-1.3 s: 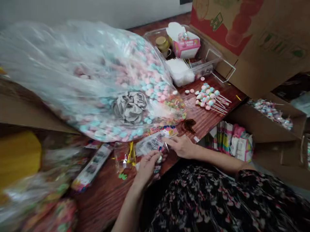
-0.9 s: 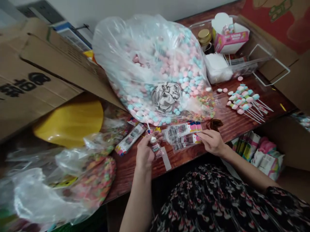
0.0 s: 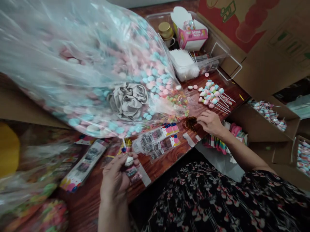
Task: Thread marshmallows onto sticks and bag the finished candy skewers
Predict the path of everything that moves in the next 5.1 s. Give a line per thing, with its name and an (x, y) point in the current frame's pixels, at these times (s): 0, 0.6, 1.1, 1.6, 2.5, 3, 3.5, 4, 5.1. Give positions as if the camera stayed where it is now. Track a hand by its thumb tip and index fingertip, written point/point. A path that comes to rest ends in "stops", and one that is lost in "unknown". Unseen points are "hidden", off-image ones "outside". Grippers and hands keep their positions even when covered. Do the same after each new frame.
bagged marshmallow skewer: (131, 165) (150, 165) (155, 163) (161, 160) (164, 160) (160, 165) (163, 168) (161, 165) (160, 191)
gold twist tie: hidden hidden hidden hidden (194, 131) (174, 145) (160, 154) (162, 154) (169, 173)
left hand: (130, 155)/(132, 156) (152, 154)/(151, 154) (157, 155)/(157, 155) (163, 151)/(163, 150) (167, 150)/(168, 151) (163, 155)/(164, 155) (167, 157)/(167, 159) (163, 154)/(164, 156) (172, 185)/(173, 187)
right hand: (199, 120)/(197, 123) (197, 125)/(197, 127) (203, 121)/(204, 125) (196, 129)/(198, 127) (191, 123)/(190, 124) (170, 138)/(170, 138) (171, 159)/(170, 165) (176, 154)/(172, 161) (177, 182)/(174, 187)

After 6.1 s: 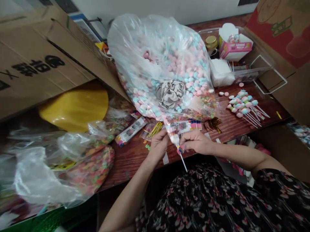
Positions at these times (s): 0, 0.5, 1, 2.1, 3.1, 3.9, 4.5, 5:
bagged marshmallow skewer: (175, 139) (169, 147) hidden hidden hidden hidden hidden hidden
bunch of gold twist ties: (212, 124) (212, 124) (212, 124) (214, 125) (215, 121) (213, 122) (224, 121) (223, 121)
left hand: (177, 136)/(181, 136) (168, 156)/(170, 149) (143, 183)/(145, 178) (210, 122)/(207, 123) (213, 126)/(212, 126) (210, 123)/(212, 124) (218, 123)/(220, 126) (219, 129)/(220, 129)
right hand: (179, 144)/(182, 146) (166, 149)/(169, 155) (228, 127)/(223, 128) (222, 124)/(218, 115) (217, 124)/(212, 121) (216, 120)/(211, 121) (234, 108)/(205, 103) (200, 130)/(198, 111)

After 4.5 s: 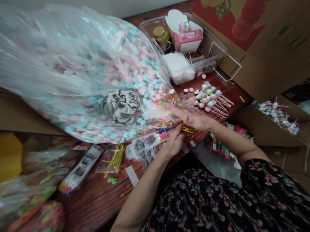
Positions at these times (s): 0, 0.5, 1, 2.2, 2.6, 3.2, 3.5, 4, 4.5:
bunch of gold twist ties: (188, 130) (185, 131) (182, 133) (185, 127) stops
clear printed candy bag: (153, 152) (153, 152) hidden (161, 150) (161, 151) (162, 152) (163, 152) (159, 150) (154, 141)
left hand: (185, 131)/(189, 132) (186, 138)/(190, 135) unknown
right hand: (185, 119)/(160, 115) (165, 148)/(156, 126) (181, 135)/(165, 126) (205, 123)/(199, 118) (199, 129)/(195, 123) (172, 160)/(166, 152) (167, 158)/(167, 161) (182, 145)/(176, 141) (216, 108)/(216, 106)

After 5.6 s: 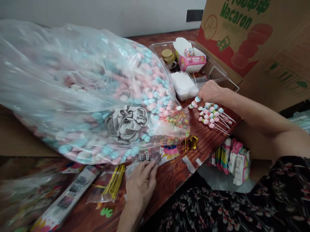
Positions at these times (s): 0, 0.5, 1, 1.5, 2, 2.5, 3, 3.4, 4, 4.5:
marshmallow skewer: hidden hidden (204, 106) (226, 120) (213, 129) (189, 149) (169, 163) (166, 164) (172, 152) (182, 154)
white marshmallow: (190, 107) (190, 107) (190, 107) (192, 105) (206, 123) (179, 141) (163, 154) (163, 153) (163, 146) (175, 149)
clear printed candy bag: (160, 157) (160, 158) (157, 159) hidden hidden hidden (173, 175) (173, 175) (173, 175) (161, 167)
left hand: (155, 167)/(156, 163) (153, 166)/(151, 170) (151, 165)/(150, 161) (194, 104)/(193, 105) (206, 118)/(208, 116) (185, 142)/(182, 135) (162, 156)/(164, 150) (158, 158)/(162, 151) (161, 160)/(156, 146) (154, 173)/(157, 166)

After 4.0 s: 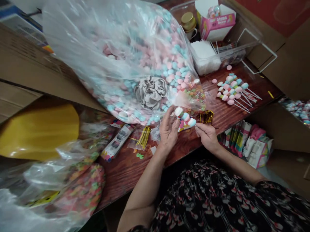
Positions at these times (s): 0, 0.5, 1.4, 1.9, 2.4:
marshmallow skewer: (186, 117) (196, 123) (181, 119) stops
white marshmallow: (179, 112) (189, 119) (173, 114) (174, 112) (175, 112)
clear printed candy bag: (182, 126) (177, 129) (173, 131) (176, 129) (178, 127)
left hand: (177, 122)/(172, 109) (171, 136)/(174, 132) (171, 138)/(174, 137) (173, 131)/(175, 132) (178, 132)/(176, 128)
right hand: (197, 128)/(193, 131) (206, 133)/(201, 132) (191, 128)/(189, 131) stops

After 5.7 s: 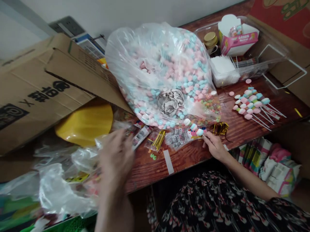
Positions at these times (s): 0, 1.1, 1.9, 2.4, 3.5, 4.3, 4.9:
marshmallow skewer: (194, 128) (195, 125) (195, 126) (201, 128) (203, 131) (199, 139) (196, 148)
white marshmallow: (187, 122) (188, 120) (188, 120) (192, 122) (194, 127) (190, 141) (188, 151)
clear printed candy bag: (183, 139) (191, 135) (189, 137) (189, 137) (185, 140) (184, 143) (186, 151)
right hand: (203, 137)/(202, 141) (204, 136)/(202, 139) (203, 136)/(202, 139) (211, 138)/(206, 135) (215, 139)/(211, 139) (218, 136)/(214, 138) (212, 143)/(210, 141)

